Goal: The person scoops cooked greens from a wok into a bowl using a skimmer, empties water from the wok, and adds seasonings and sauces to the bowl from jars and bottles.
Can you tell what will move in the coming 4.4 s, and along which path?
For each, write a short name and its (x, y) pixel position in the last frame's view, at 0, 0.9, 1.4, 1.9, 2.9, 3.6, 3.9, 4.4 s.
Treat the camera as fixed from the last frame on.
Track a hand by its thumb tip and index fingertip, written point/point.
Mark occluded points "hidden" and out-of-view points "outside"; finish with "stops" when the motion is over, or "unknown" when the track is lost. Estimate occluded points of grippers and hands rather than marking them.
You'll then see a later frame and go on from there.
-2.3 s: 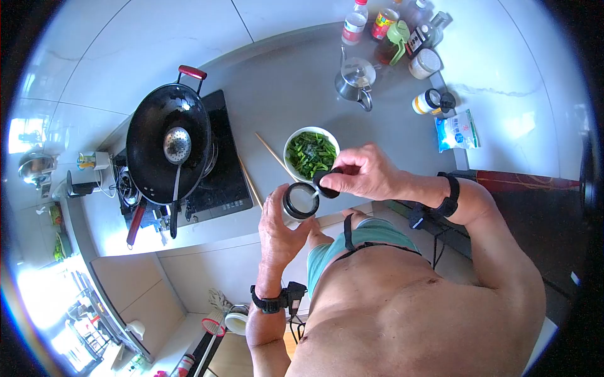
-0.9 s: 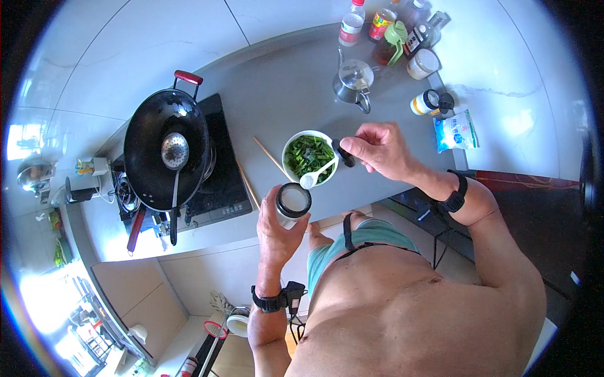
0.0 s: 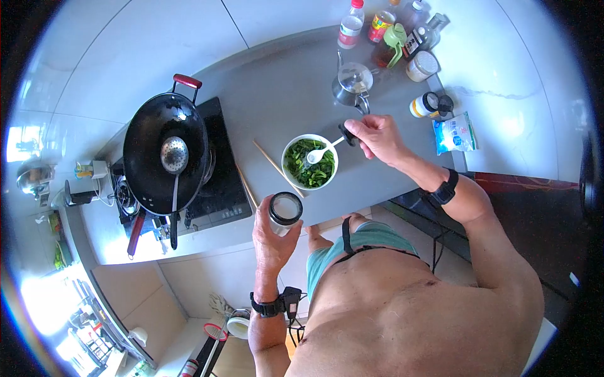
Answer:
glass seasoning jar: (284, 212) (386, 140) (409, 85) stops
black jar lid with attached white spoon: (347, 135) (399, 134) (414, 77) stops
steel oil pot with hinged lid: (351, 85) (351, 85) (351, 85) (351, 85) (351, 85) (363, 98) (362, 111) (294, 157)
long metal spoon: hidden (376, 71) (376, 71) (376, 71) (376, 71) (388, 100) (386, 117) (322, 158)
left hand: (298, 222)/(274, 197) (347, 209)/(334, 175) (317, 218)/(310, 200) (297, 231)/(288, 212) (370, 100)/(361, 105) (364, 105)/(368, 124) (360, 129)/(364, 141) (314, 214)/(291, 194)
right hand: (348, 123)/(358, 140) (394, 147)/(404, 126) (416, 85)/(425, 72) (419, 48)/(425, 47) (397, 93)/(389, 104) (400, 100)/(392, 104) (387, 113)/(387, 118) (344, 157)/(341, 163)

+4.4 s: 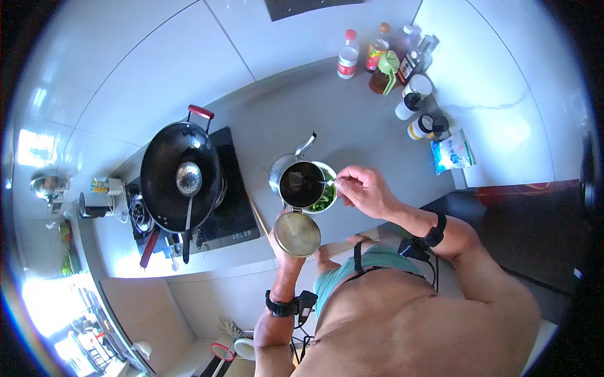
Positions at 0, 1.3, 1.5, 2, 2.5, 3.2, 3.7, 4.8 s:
steel oil pot with hinged lid: (297, 182) (256, 218) (259, 218) (277, 208) (281, 214) (261, 218) (258, 215) (355, 124)
long metal spoon: (320, 182) (324, 189) (329, 182) (303, 209) (304, 212) (326, 190) (325, 194) (375, 120)
left hand: (315, 233)/(294, 214) (266, 250)/(257, 247) (268, 251)/(260, 247) (283, 246)/(276, 243) (287, 252)/(279, 248) (266, 251)/(261, 248) (263, 248)/(257, 245) (356, 145)/(346, 152)
right hand: (338, 180)/(336, 186) (349, 201)/(346, 199) (357, 191)/(354, 193) (338, 210)/(334, 213) (322, 207)/(321, 212) (352, 199)/(350, 200) (365, 214)/(363, 211) (407, 144)/(401, 151)

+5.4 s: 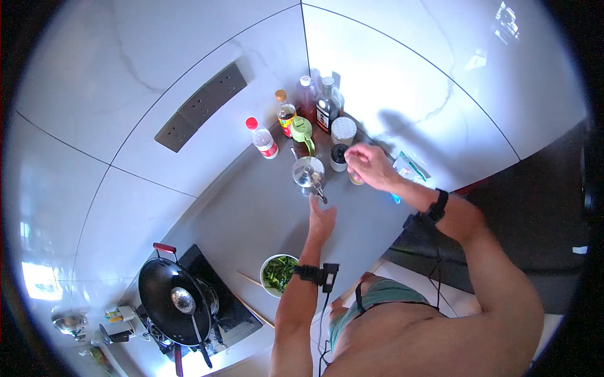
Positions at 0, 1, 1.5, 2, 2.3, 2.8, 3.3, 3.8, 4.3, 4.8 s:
soy sauce bottle with yellow and red label: (287, 116) (280, 95) (296, 290) (292, 320) (300, 348) (312, 350) (330, 342) (325, 300) (331, 278) (330, 270)
left hand: (330, 206)/(317, 197) (288, 333)/(282, 325) (319, 310)/(282, 283) (292, 355)/(265, 338) outside/(260, 366) outside/(270, 360) (308, 367)/(303, 354) (311, 333)/(300, 325) (293, 354)/(294, 350) (294, 354)/(295, 351)
right hand: (347, 156)/(346, 161) (271, 78)/(284, 77) (285, 316)/(275, 295) (296, 355)/(276, 331) (311, 371)/(295, 353) (319, 373)/(302, 358) (339, 366)/(319, 357) (324, 326)/(310, 308) (327, 302)/(317, 287) (326, 296)/(318, 279)

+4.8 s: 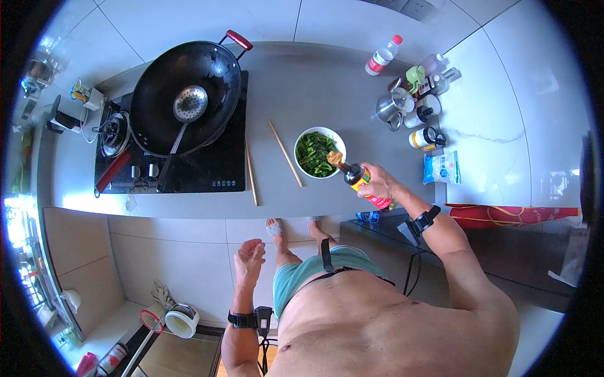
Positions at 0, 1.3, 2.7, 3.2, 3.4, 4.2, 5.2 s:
soy sauce bottle with yellow and red label: (363, 181) (365, 180) (363, 180) (363, 180) (363, 180) (363, 177) (336, 206)
left hand: (261, 244)/(261, 242) (261, 242)/(261, 240) (260, 243)/(261, 240) (261, 243)/(261, 240) (260, 243)/(261, 240) (261, 239)/(262, 237) (320, 200)/(326, 196)
right hand: (360, 194)/(358, 177) (361, 190)/(362, 177) (360, 192)/(361, 176) (360, 192)/(360, 176) (359, 192)/(360, 177) (360, 191)/(359, 174) (334, 222)/(328, 193)

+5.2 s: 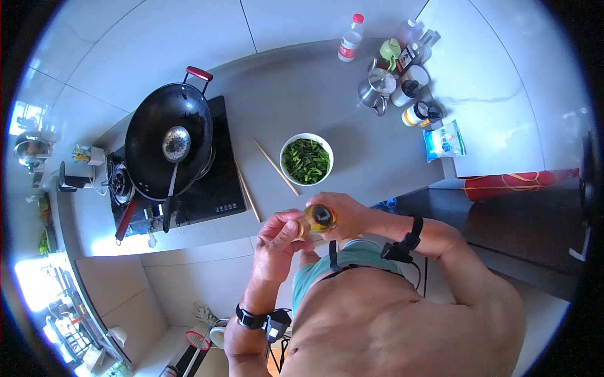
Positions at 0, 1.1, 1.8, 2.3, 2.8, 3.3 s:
soy sauce bottle with yellow and red label: (319, 218) (414, 25) (384, 32) (392, 34) stops
left hand: (288, 223)/(299, 214) (288, 216)/(269, 194) (267, 269)/(259, 261) (273, 246)/(266, 237) (312, 199)/(314, 189) (369, 267)/(372, 264)
right hand: (323, 232)/(309, 206) (418, 3)/(419, 5) (386, 18)/(391, 16) (400, 11)/(408, 4) (406, 154)/(411, 145) (457, 367)/(462, 368)

